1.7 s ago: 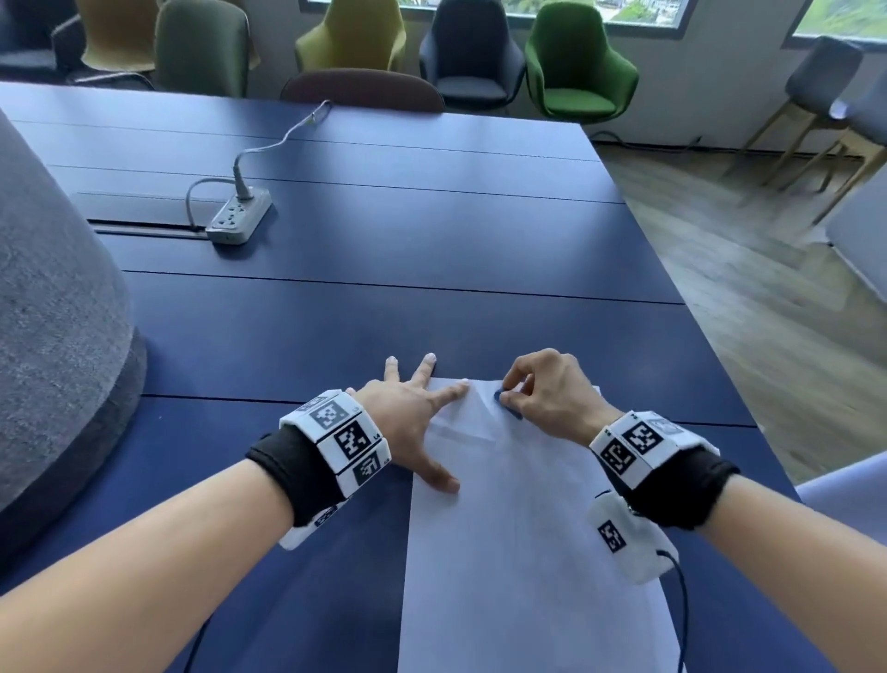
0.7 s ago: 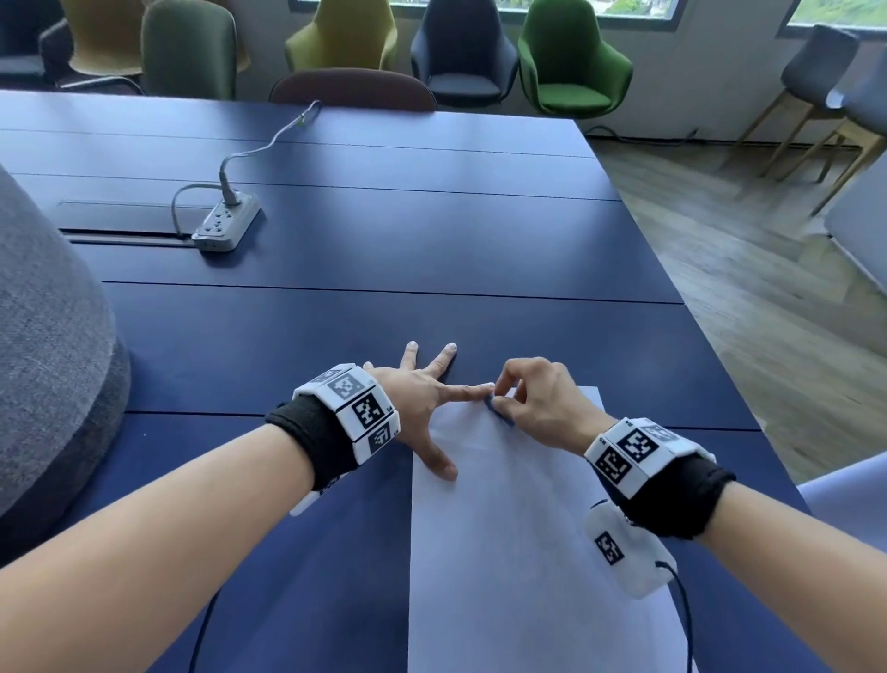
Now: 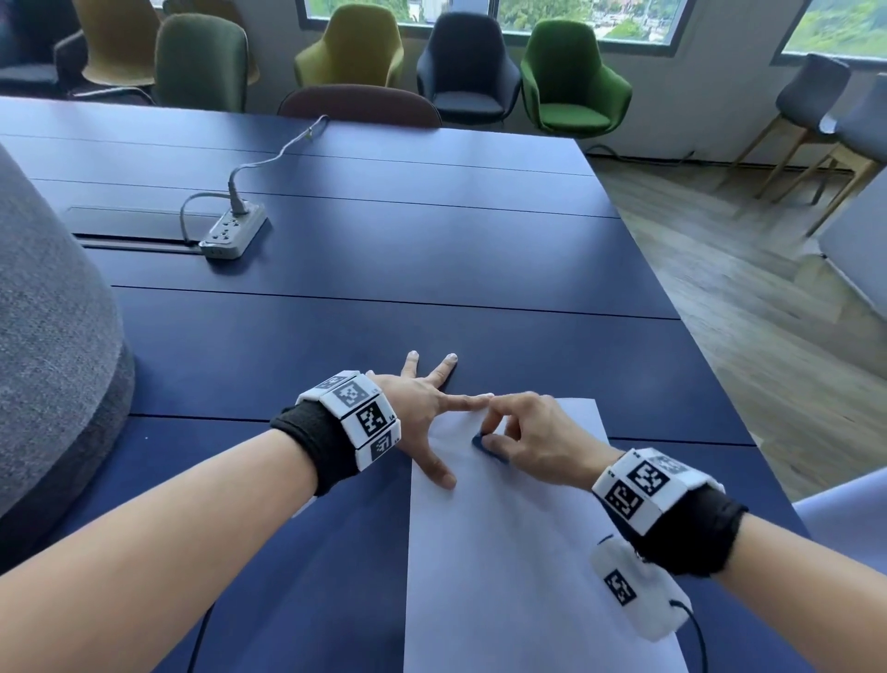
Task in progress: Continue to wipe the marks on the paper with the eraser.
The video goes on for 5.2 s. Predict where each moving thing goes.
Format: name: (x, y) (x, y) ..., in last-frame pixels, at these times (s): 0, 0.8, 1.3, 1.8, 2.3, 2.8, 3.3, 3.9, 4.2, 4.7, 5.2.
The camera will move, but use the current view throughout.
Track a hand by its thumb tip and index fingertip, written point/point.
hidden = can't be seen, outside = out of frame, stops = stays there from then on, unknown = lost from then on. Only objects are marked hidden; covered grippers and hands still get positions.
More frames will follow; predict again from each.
small blue eraser: (484, 444) (491, 444) (490, 448) (476, 532) (478, 519) (498, 422) (489, 440) (491, 461) (500, 444) (507, 443) (505, 457)
left hand: (454, 492)/(495, 396) (453, 494)/(493, 396) (453, 495)/(493, 396) (451, 493)/(490, 395) (455, 494)/(492, 394) (455, 494)/(493, 395) (455, 494)/(495, 395) (453, 495)/(490, 395) (453, 496)/(491, 396) (453, 494)/(490, 396) (449, 514)/(499, 428)
right hand: (486, 437)/(490, 441) (492, 441)/(493, 444) (489, 446)/(487, 448) (477, 530)/(468, 529) (482, 517)/(474, 519) (498, 419)/(495, 417) (490, 437)/(487, 440) (490, 456)/(497, 460) (500, 441)/(505, 442) (506, 439)/(510, 439) (501, 452)/(505, 456)

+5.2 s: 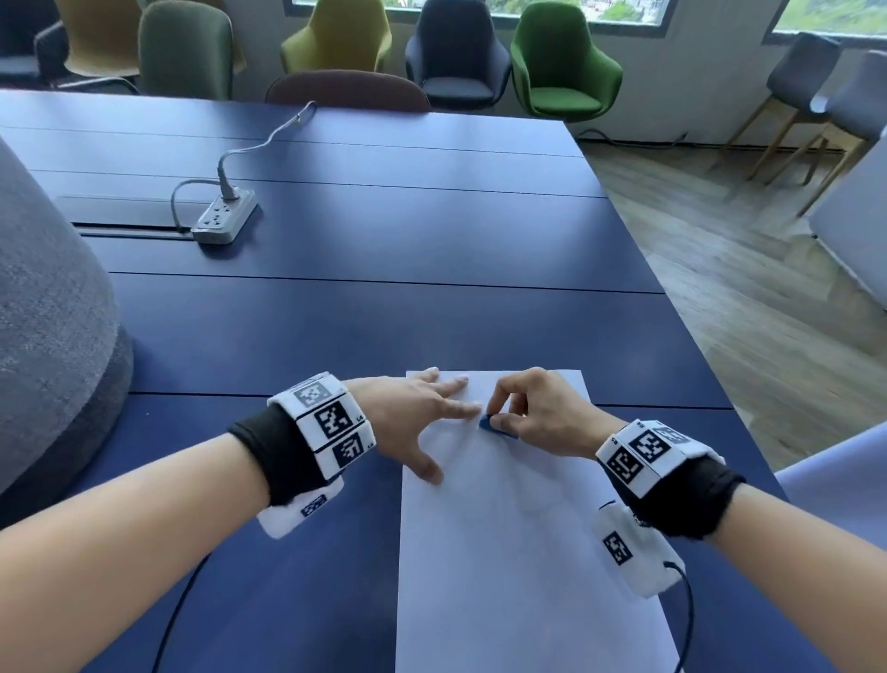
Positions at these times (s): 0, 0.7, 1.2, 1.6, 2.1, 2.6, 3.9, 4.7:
small blue eraser: (492, 425) (485, 464) (478, 500) (478, 520) (480, 509) (477, 547) (472, 495) (475, 410)
left hand: (439, 479)/(486, 398) (429, 523)/(479, 398) (430, 524)/(479, 399) (430, 525)/(479, 398) (432, 525)/(484, 403) (433, 525)/(485, 404) (434, 524)/(462, 386) (433, 524)/(466, 369)
right hand: (488, 420)/(492, 423) (486, 458)/(483, 460) (481, 492)/(477, 494) (478, 510)/(476, 510) (480, 508)/(485, 507) (478, 542)/(478, 539) (475, 493)/(475, 493) (473, 407)/(475, 408)

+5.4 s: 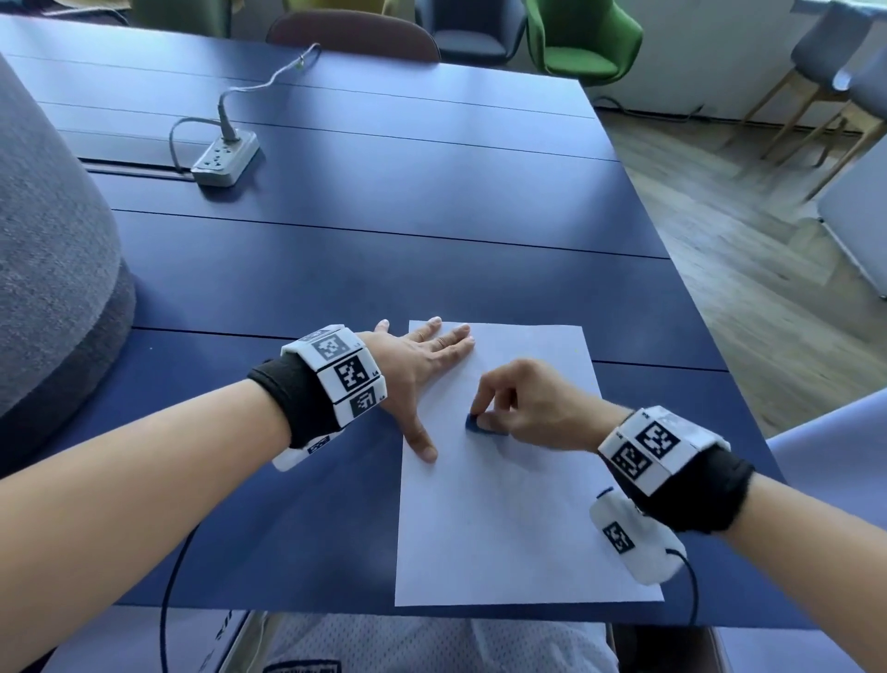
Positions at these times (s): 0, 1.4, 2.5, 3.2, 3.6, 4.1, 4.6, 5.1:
small blue eraser: (477, 423) (480, 535) (470, 515) (484, 403) (492, 391) (486, 373) (488, 433) (495, 475)
right hand: (477, 420)/(477, 420) (487, 532)/(479, 528) (474, 516)/(467, 513) (486, 399)/(482, 397) (493, 388)/(492, 388) (487, 371)/(486, 373) (491, 426)/(485, 426) (499, 465)/(491, 468)

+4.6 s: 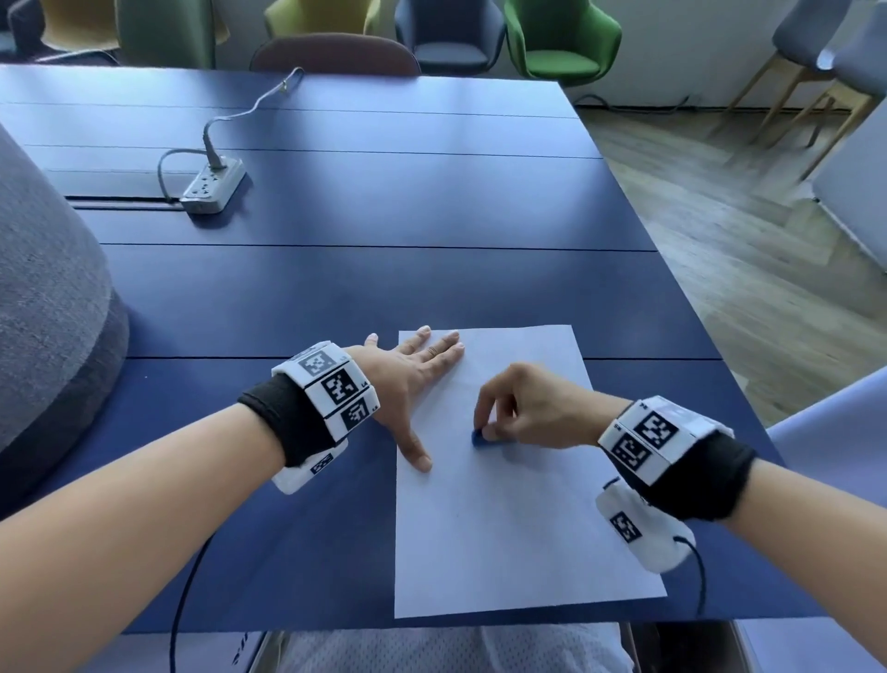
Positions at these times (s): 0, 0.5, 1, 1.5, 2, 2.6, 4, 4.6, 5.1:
small blue eraser: (482, 438) (491, 481) (492, 476) (492, 537) (476, 424) (483, 374) (491, 373) (498, 373) (503, 345)
left hand: (422, 474)/(456, 346) (423, 474)/(455, 345) (424, 473)/(456, 344) (424, 472)/(456, 344) (425, 474)/(455, 344) (424, 472)/(455, 345) (419, 473)/(473, 351) stops
right hand: (484, 432)/(479, 431) (495, 470)/(487, 474) (495, 472)/(492, 474) (493, 531)/(485, 529) (478, 422)/(472, 419) (485, 370)/(485, 372) (490, 367)/(491, 368) (496, 365)/(499, 365) (498, 339)/(505, 338)

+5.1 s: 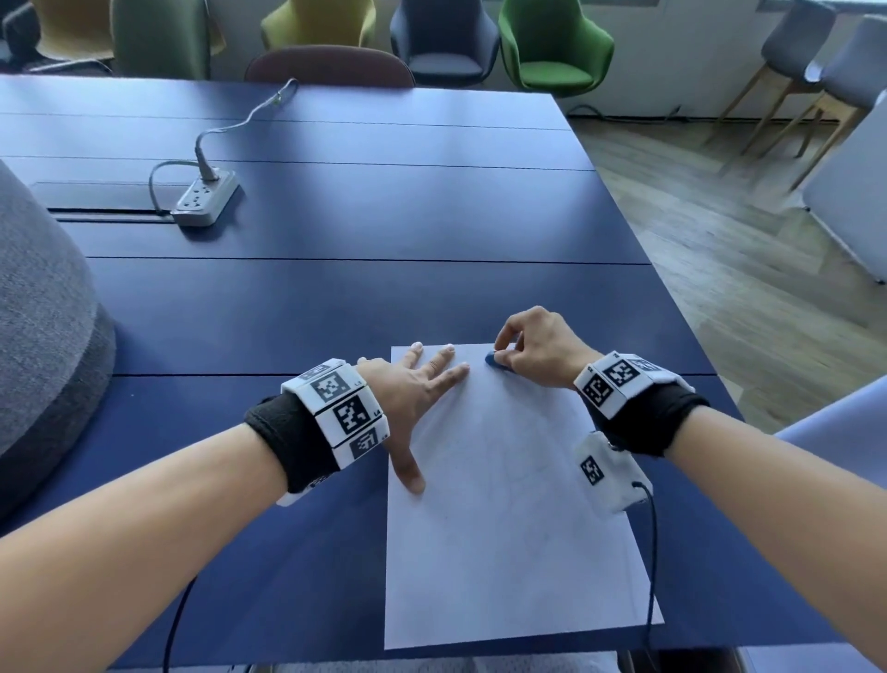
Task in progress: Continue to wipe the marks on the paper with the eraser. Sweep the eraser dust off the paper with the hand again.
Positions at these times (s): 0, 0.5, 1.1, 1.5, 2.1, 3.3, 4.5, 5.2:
small blue eraser: (496, 361) (478, 367) (485, 416) (485, 414) (479, 433) (493, 492) (488, 534) (563, 533)
left hand: (409, 495)/(462, 365) (410, 494)/(459, 361) (409, 495)/(466, 369) (410, 496)/(466, 369) (409, 497)/(467, 370) (410, 495)/(464, 369) (413, 493)/(465, 368) (425, 446)/(415, 347)
right hand: (491, 355)/(498, 354) (477, 358)/(485, 361) (484, 411)/(488, 414) (488, 408)/(485, 411) (483, 424)/(480, 426) (498, 484)/(491, 488) (496, 525)/(485, 526) (561, 539)/(565, 551)

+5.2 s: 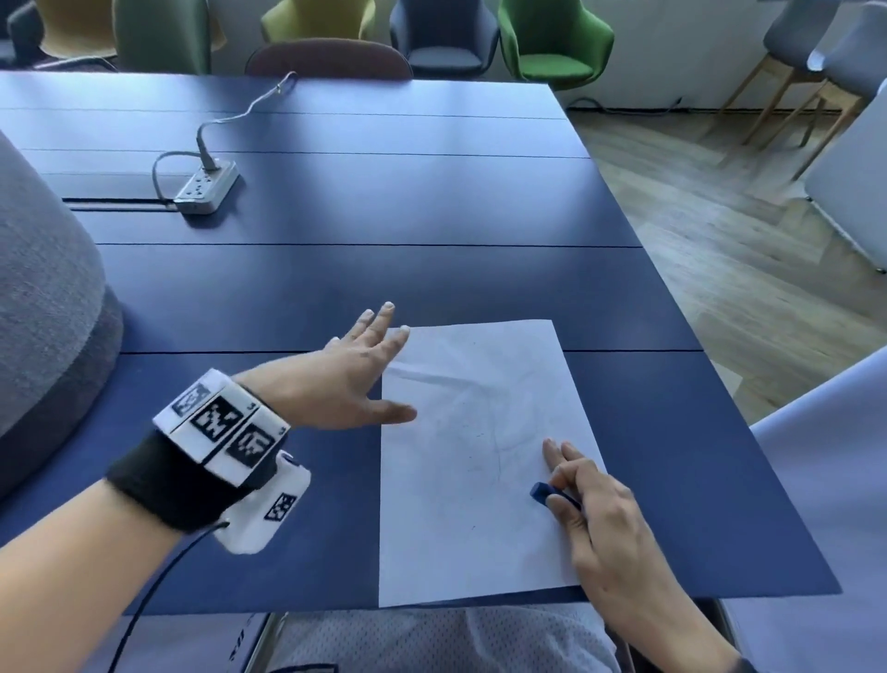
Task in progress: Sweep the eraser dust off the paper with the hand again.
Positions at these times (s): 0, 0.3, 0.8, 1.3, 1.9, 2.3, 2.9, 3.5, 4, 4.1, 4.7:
left hand: (416, 414)/(408, 322) (568, 529)/(524, 457) (456, 483)/(410, 436) (437, 507)/(391, 445) (499, 426)/(457, 352) (481, 425)/(438, 365) (455, 462)/(421, 381) (552, 388)/(522, 335) (511, 409)/(479, 351) (503, 421)/(475, 362) (443, 398)/(406, 345)

